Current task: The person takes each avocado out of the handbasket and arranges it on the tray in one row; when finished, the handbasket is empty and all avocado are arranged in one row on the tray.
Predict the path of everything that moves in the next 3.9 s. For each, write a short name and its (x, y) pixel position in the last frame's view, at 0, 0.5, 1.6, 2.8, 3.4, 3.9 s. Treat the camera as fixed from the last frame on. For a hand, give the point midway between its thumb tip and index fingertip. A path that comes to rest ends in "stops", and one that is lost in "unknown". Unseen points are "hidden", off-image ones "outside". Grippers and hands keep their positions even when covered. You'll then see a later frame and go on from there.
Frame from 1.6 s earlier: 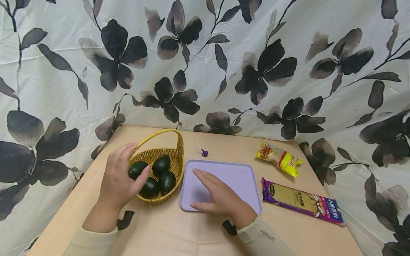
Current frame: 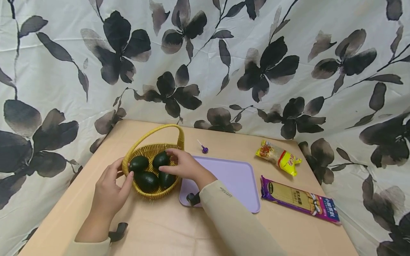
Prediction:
dark green avocado: (161, 160) (161, 162) (157, 160) (155, 154) (163, 153) (173, 152)
right hand: (160, 160) (157, 155) (152, 159) (150, 149) (160, 148) (171, 147)

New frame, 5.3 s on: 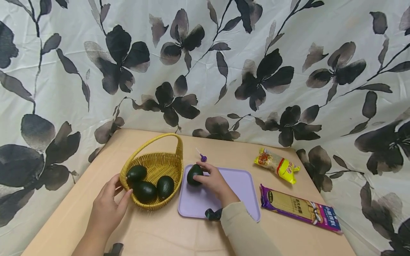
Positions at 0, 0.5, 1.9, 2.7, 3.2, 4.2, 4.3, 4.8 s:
dark green avocado: (195, 176) (189, 184) (188, 187) stops
right hand: (193, 170) (187, 179) (188, 179) (183, 170) (175, 164) (150, 165) (148, 164) (140, 165)

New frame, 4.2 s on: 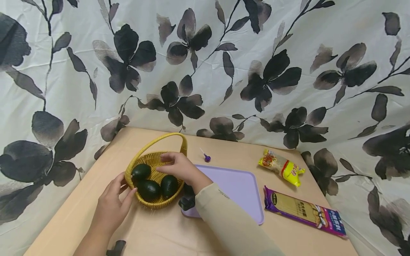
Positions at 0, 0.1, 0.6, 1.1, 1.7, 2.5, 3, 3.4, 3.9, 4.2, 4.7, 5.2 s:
dark green avocado: (141, 173) (141, 173) (141, 173) (141, 173) (140, 174) (139, 174) (140, 173) (147, 168) (154, 163) (161, 160) (175, 158) (190, 159)
right hand: (155, 164) (153, 163) (145, 164) (142, 165) (136, 169) (131, 174) (132, 172) (137, 167) (146, 159) (155, 156) (170, 155) (187, 156)

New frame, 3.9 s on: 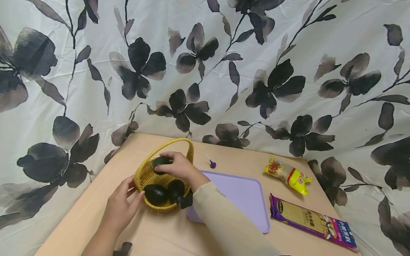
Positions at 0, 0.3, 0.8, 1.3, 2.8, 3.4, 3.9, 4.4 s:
dark green avocado: (161, 166) (168, 163) (181, 162) (197, 163) (215, 186) (216, 194) (217, 199) (217, 197)
right hand: (154, 162) (162, 160) (177, 158) (193, 160) (211, 185) (211, 193) stops

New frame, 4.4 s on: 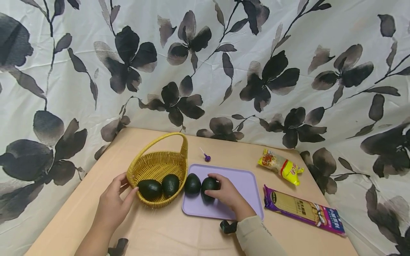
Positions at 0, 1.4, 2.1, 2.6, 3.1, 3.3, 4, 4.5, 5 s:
dark green avocado: (170, 185) (170, 185) (170, 185) (169, 188) (161, 185) (160, 183) (158, 182) (160, 178) (165, 173)
right hand: (205, 184) (182, 172) (164, 176) (159, 181) (153, 184) (152, 183) (149, 178) (153, 173) (158, 167)

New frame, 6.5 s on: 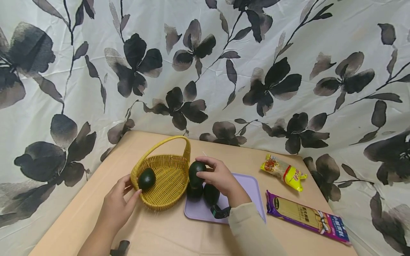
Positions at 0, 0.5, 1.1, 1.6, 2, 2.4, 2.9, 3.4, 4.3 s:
dark green avocado: (197, 174) (209, 178) (221, 183) (226, 186) (228, 191) (227, 194) stops
right hand: (193, 168) (207, 171) (219, 176) (225, 181) (227, 184) (225, 187) (225, 189) (228, 185) (213, 176)

